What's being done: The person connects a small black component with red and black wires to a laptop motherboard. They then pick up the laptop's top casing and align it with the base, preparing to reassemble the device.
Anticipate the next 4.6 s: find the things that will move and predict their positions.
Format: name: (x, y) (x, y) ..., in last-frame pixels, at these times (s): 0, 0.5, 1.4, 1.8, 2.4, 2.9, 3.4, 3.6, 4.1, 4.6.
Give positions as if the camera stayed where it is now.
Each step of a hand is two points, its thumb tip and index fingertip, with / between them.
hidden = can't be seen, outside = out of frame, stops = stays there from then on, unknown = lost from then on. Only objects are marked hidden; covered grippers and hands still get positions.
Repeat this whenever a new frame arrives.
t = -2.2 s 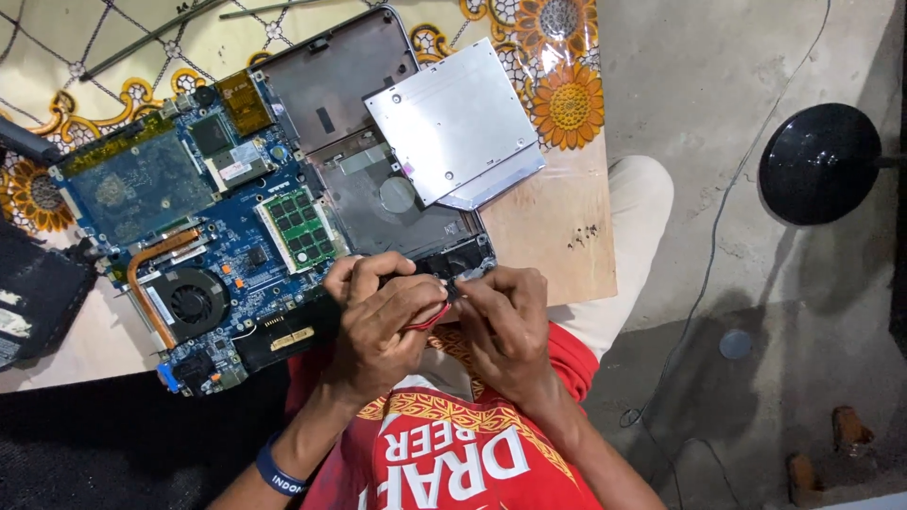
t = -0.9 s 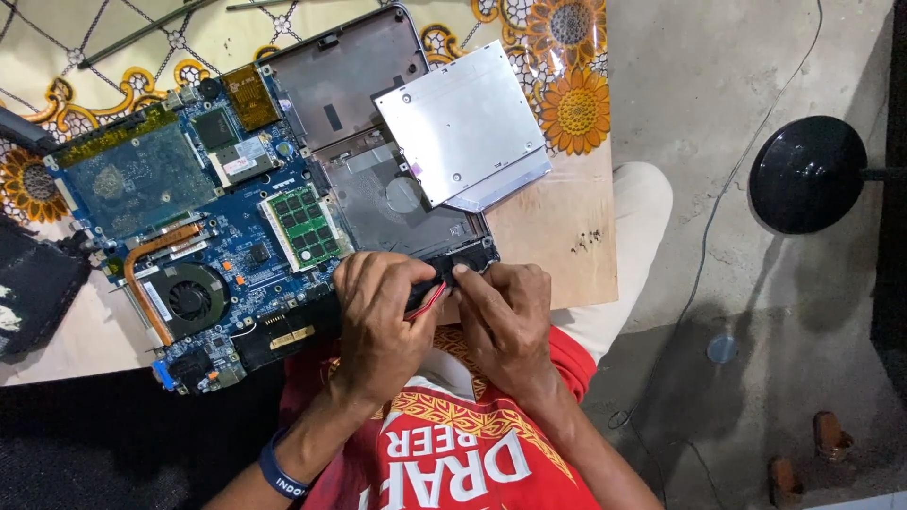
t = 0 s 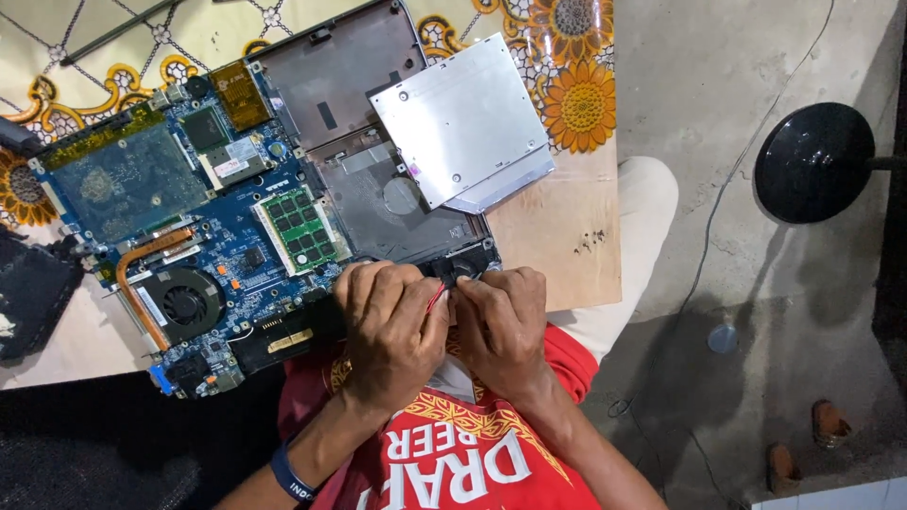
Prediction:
small black connector with red and black wires: (445, 288) (456, 299) (459, 315) (456, 305) (455, 295) (450, 287) stops
left hand: (442, 286)/(437, 283) (450, 309)/(446, 303) (453, 324)/(455, 297) (448, 305)/(451, 298) (450, 291)/(445, 287) (447, 288)/(439, 256) (446, 288)/(435, 260) (448, 286)/(433, 259) (445, 289)/(444, 275) (441, 293)/(442, 289)
right hand: (459, 290)/(459, 280) (470, 311)/(465, 301) (466, 323)/(453, 293) (464, 312)/(461, 299) (461, 307)/(458, 292) (464, 300)/(459, 290) (457, 296)/(457, 293) (458, 294)/(457, 289) (492, 298)/(493, 291) (464, 297)/(458, 281)

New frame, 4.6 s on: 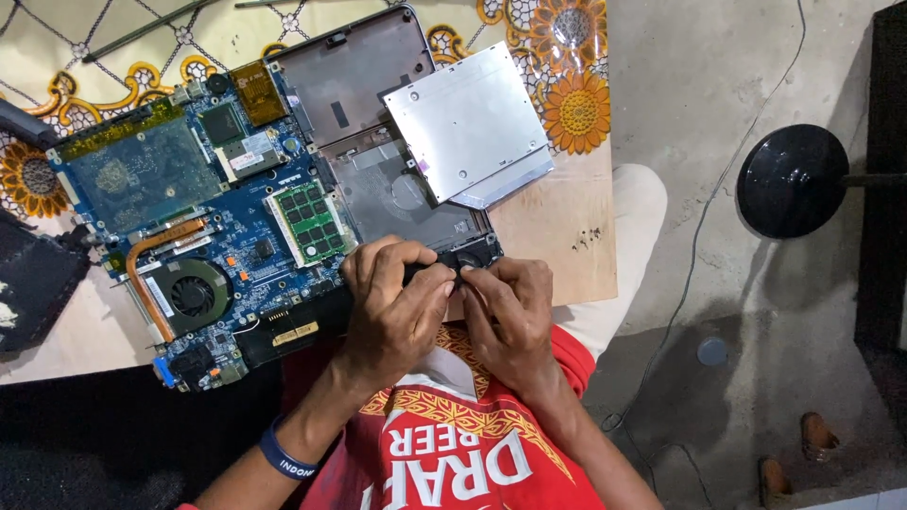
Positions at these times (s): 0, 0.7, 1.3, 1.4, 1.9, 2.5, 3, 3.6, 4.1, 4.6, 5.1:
left hand: (447, 280)/(447, 277) (442, 265)/(439, 266) (446, 304)/(440, 281) (449, 302)/(445, 282) (444, 294)/(448, 288) (449, 293)/(450, 285) (438, 291)/(442, 288) (437, 278)/(436, 280) (439, 275)/(429, 250) (426, 266)/(434, 244) (437, 280)/(435, 246)
right hand: (468, 286)/(463, 269) (465, 279)/(464, 269) (468, 280)/(474, 277) (469, 282)/(475, 278) (476, 298)/(479, 287) (467, 303)/(466, 290) (465, 301)/(467, 282) (462, 283)/(458, 267) (460, 280)/(466, 277) (463, 288)/(468, 279) (464, 283)/(478, 275)

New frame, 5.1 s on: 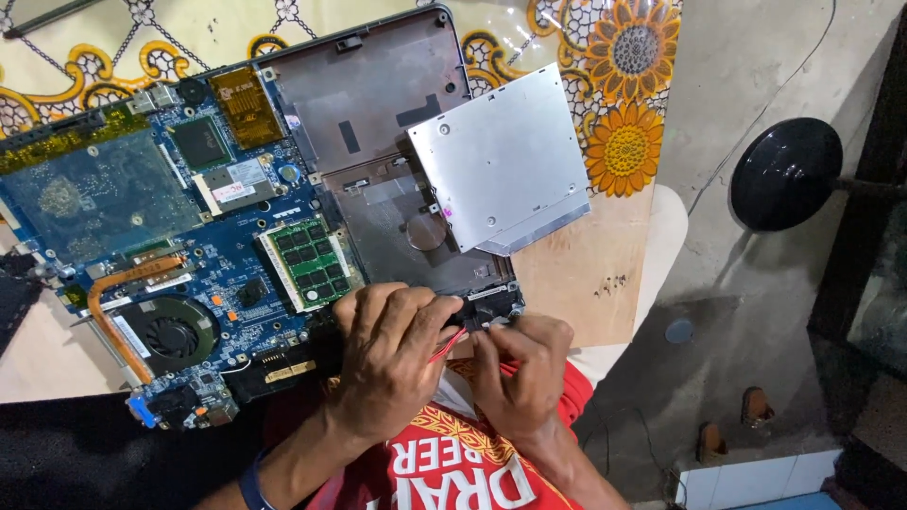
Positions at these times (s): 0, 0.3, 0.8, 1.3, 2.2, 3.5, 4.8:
small black connector with red and black wires: (462, 329) (460, 325) (456, 321) (457, 301) (463, 298) (430, 314) (416, 369)
left hand: (449, 325)/(452, 298) (464, 333)/(452, 300) (456, 332)/(464, 329) (460, 337)/(463, 321) (459, 329)/(458, 316) (412, 292)/(413, 279) (408, 332)/(401, 312)
right hand: (479, 334)/(497, 331) (479, 332)/(501, 321) (481, 339)/(497, 325) (486, 342)/(485, 328) (479, 332)/(480, 317) (514, 313)/(523, 284) (534, 303)/(530, 283)

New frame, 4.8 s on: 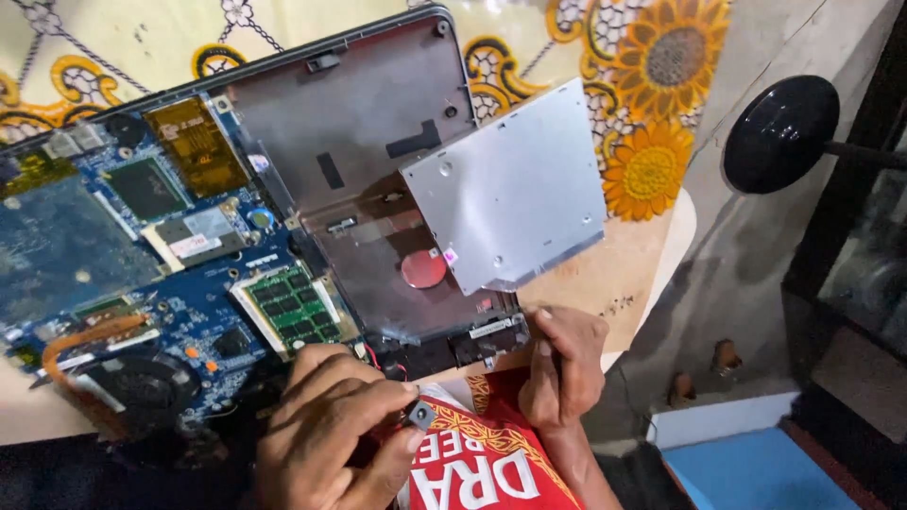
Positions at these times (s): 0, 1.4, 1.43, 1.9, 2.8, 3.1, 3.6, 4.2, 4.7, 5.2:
small black connector with red and black wires: (419, 415) (463, 298) stops
left hand: (418, 422)/(408, 395) outside outside outside (347, 435)/(336, 456) (355, 406)/(330, 434) (355, 400)/(344, 421) (362, 383)/(353, 408) (375, 415)/(369, 394) (382, 430)/(375, 401)
right hand: (545, 344)/(540, 321) (482, 416)/(485, 390) (488, 404)/(488, 379) (484, 369)/(481, 335) (530, 369)/(542, 348) (525, 343)/(531, 321) (525, 348)/(527, 327) (525, 350)/(527, 331) (526, 350)/(527, 331) (528, 359)/(526, 341)

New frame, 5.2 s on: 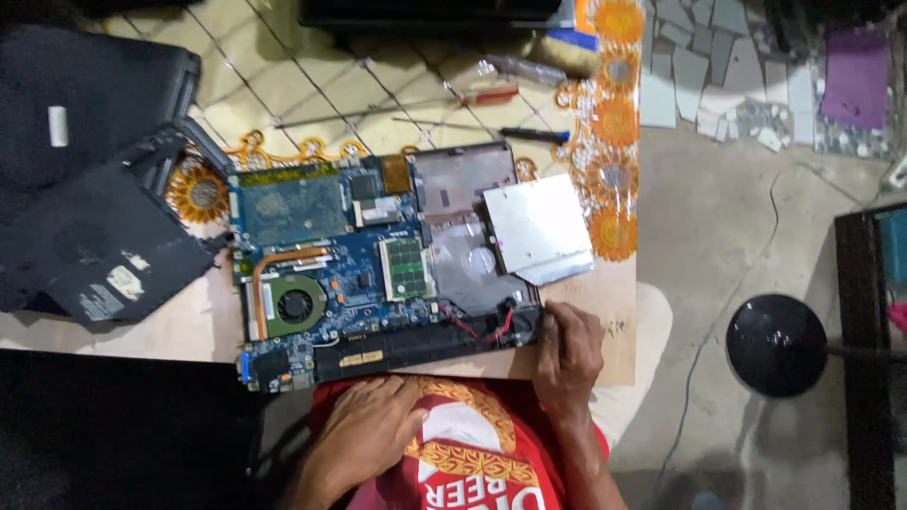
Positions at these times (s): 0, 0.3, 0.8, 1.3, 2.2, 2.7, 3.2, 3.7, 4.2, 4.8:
black laptop top casing: hidden hidden hidden hidden hidden hidden outside outside (228, 374) (277, 417)
left hand: (427, 414)/(421, 399) (457, 406)/(458, 395) (506, 341)/(507, 315) (509, 335)/(509, 325) (499, 337)/(505, 331) (452, 106)/(461, 80) outside outside (140, 340)/(125, 332) (198, 425)/(199, 395)

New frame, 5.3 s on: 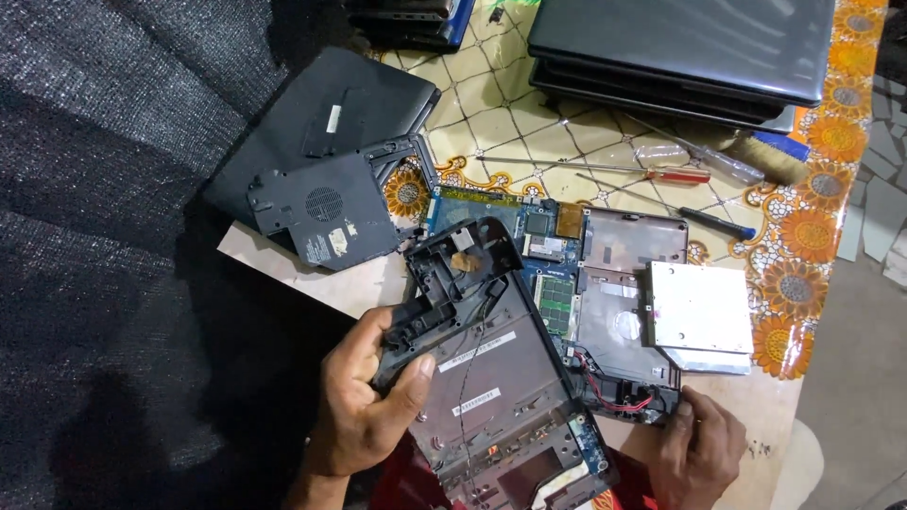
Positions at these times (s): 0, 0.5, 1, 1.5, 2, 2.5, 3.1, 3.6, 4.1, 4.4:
left hand: (432, 362)/(427, 344) (435, 362)/(431, 322) (436, 363)/(433, 321) (434, 356)/(431, 322) (434, 352)/(429, 324) (435, 363)/(426, 324) (440, 362)/(429, 312) (438, 349)/(433, 307) (409, 320)/(403, 273) (412, 324)/(405, 279)

